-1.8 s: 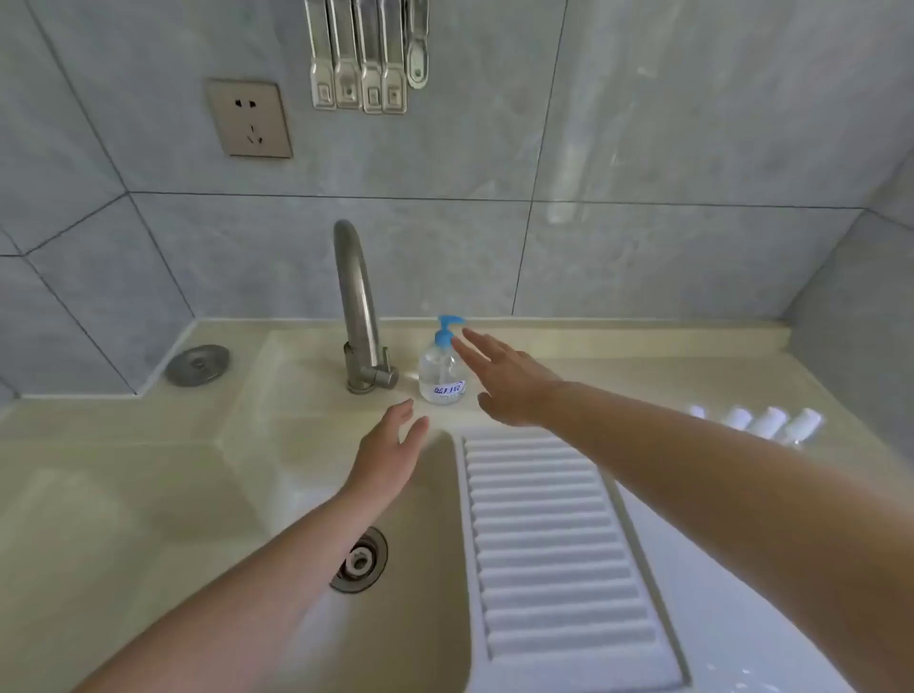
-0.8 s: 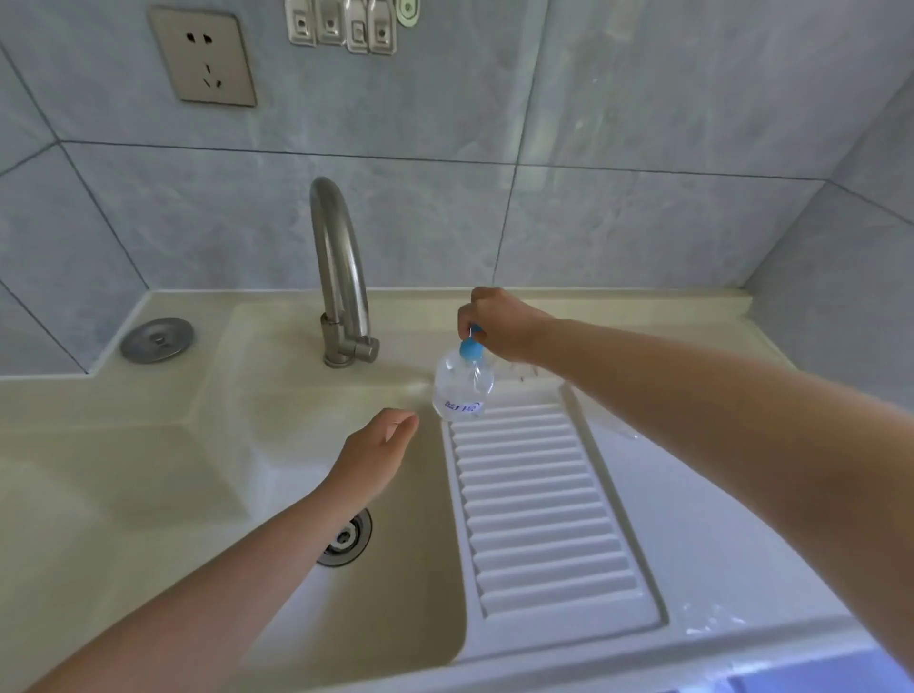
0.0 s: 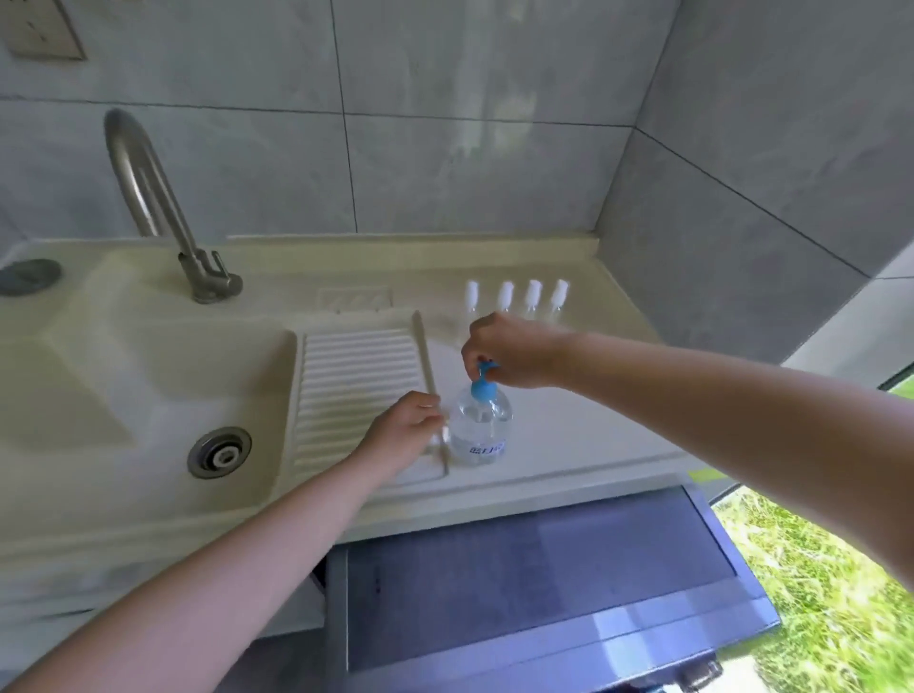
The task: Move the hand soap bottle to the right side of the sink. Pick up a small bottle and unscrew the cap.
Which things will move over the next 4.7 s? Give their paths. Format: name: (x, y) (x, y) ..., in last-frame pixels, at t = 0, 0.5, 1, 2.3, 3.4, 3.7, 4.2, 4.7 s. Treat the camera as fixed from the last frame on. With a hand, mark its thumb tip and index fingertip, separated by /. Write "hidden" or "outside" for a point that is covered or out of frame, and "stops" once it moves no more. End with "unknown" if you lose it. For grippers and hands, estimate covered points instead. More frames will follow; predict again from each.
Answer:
clear hand soap bottle with blue pump: (480, 421) (508, 432) (498, 419) (497, 392) stops
small clear bottle: (471, 320) (471, 320) (471, 320) (471, 320) (457, 294) (501, 296) (566, 404) (587, 411)
white spray cap with tube: (471, 294) (471, 294) (471, 294) (471, 294) (470, 259) (525, 246) (597, 358) (629, 347)
left hand: (441, 417)/(442, 402) (477, 480)/(480, 469) (477, 491)/(478, 472) (444, 371)/(445, 362) (444, 317)/(414, 282) (520, 298)/(507, 288) (604, 412)/(593, 398) (624, 419)/(611, 397)
right hand: (494, 364)/(475, 376) (509, 371)/(486, 373) (482, 354)/(468, 340) (521, 357)/(508, 325) (467, 263)/(463, 245) (529, 223)/(520, 205) (587, 334)/(590, 312) (612, 353)/(627, 289)

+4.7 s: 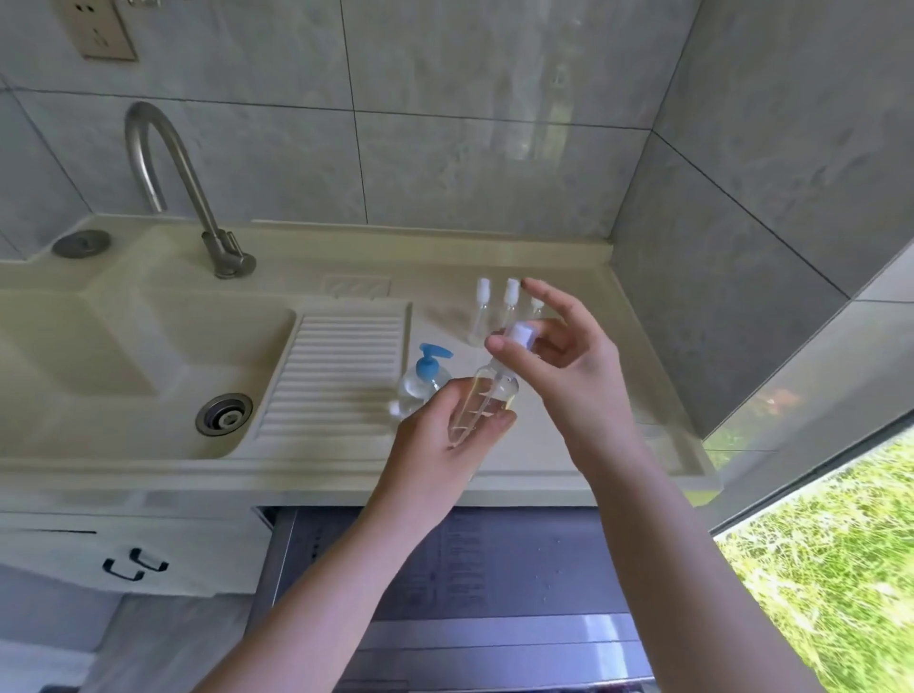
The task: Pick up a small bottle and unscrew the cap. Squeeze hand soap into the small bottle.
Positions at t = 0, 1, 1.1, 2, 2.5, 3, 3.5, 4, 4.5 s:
small clear bottle: (483, 402) (490, 394) (489, 393) (479, 383) (467, 406) (453, 420) (435, 408) (392, 408) (377, 421)
white spray cap with tube: (520, 340) (517, 342) (525, 326) (524, 311) (641, 320) (534, 410) (522, 388) (518, 390) (513, 393)
left hand: (508, 412)/(504, 390) (517, 401)/(507, 378) (515, 402)/(505, 381) (508, 396)/(491, 373) (487, 411)/(478, 392) (469, 435)/(460, 410) (452, 424)/(442, 403) (419, 421)/(402, 400) (398, 429)/(379, 410)
right hand: (492, 343)/(523, 282) (505, 326)/(538, 275) (485, 334)/(533, 272) (512, 329)/(530, 267) (629, 315)/(654, 304) (527, 404)/(536, 411) (521, 386)/(526, 394) (474, 359)/(419, 331) (451, 355)/(416, 355)

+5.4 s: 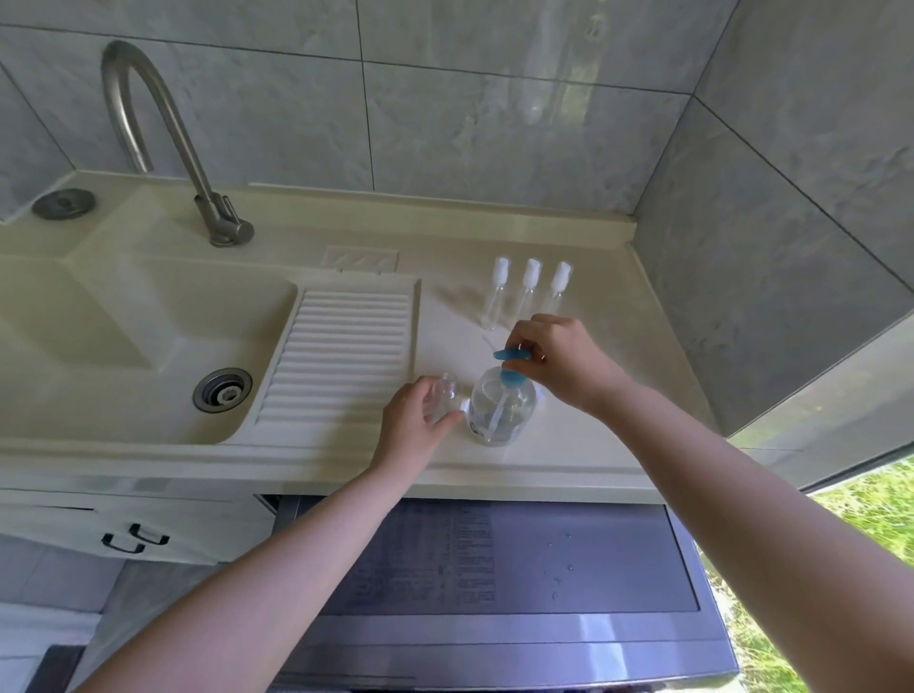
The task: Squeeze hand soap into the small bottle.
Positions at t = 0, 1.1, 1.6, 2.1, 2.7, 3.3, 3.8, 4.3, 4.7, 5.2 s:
small clear bottle: (438, 399) (462, 382) (456, 377) (456, 361) stops
left hand: (463, 416)/(447, 391) (480, 402)/(469, 368) (476, 397)/(462, 367) (473, 383)/(463, 346) stops
right hand: (513, 361)/(514, 355) (515, 313)/(499, 346) (502, 310)/(481, 335) (502, 315)/(480, 337) (506, 308)/(519, 298) (506, 309)/(515, 282) (506, 310)/(513, 284) (515, 308)/(522, 282) (517, 307)/(524, 286) (514, 310)/(519, 291)

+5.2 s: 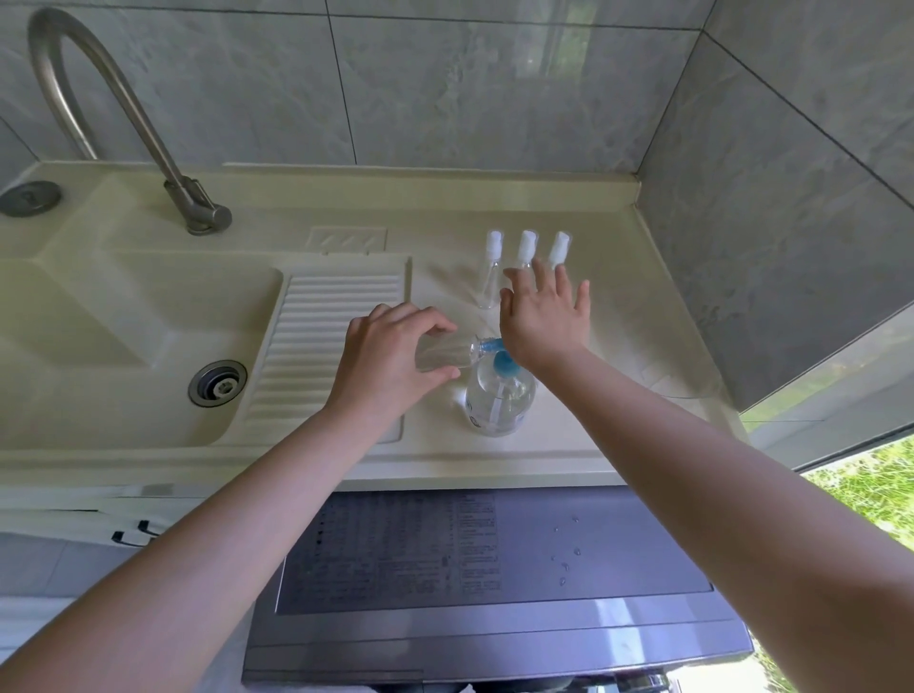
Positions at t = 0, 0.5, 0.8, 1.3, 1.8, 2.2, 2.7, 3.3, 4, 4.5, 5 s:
right hand: (508, 290)/(513, 268) (507, 289)/(516, 260) (505, 291)/(517, 259) (502, 283)/(526, 242) (501, 287)/(527, 250) (508, 289)/(521, 252) (526, 294)/(525, 248) (524, 292)/(530, 239) (525, 299)/(543, 248) (532, 308)/(538, 255) (531, 314)/(547, 243)

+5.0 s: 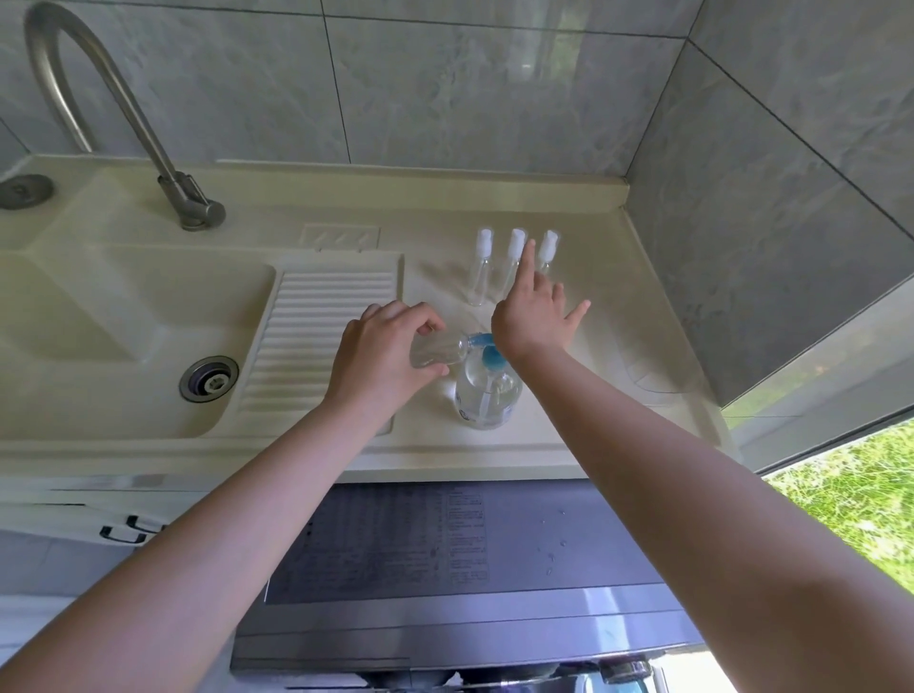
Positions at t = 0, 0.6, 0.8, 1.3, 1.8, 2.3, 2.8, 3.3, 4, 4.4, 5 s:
right hand: (519, 309)/(535, 240) (522, 301)/(529, 230) (512, 292)/(522, 233) (486, 282)/(518, 240) (492, 286)/(518, 249) (493, 292)/(517, 256) (500, 295)/(526, 256) (505, 297)/(521, 259) (497, 299)/(509, 263) (502, 304)/(514, 274) (503, 309)/(516, 287)

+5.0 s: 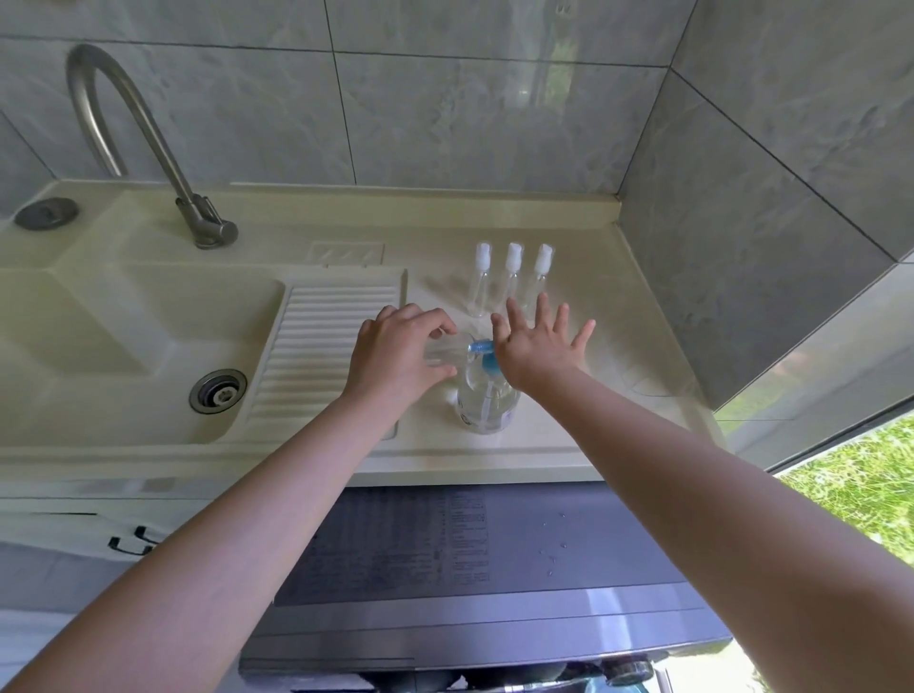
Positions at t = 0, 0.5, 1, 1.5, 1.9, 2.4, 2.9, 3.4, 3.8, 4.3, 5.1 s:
right hand: (501, 316)/(513, 296) (502, 315)/(516, 295) (506, 318)/(509, 298) (501, 314)/(513, 289) (497, 312)/(515, 278) (498, 306)/(519, 267) (500, 310)/(518, 276) (503, 314)/(516, 285) (499, 314)/(510, 288) (498, 304)/(513, 272) (499, 300)/(510, 266)

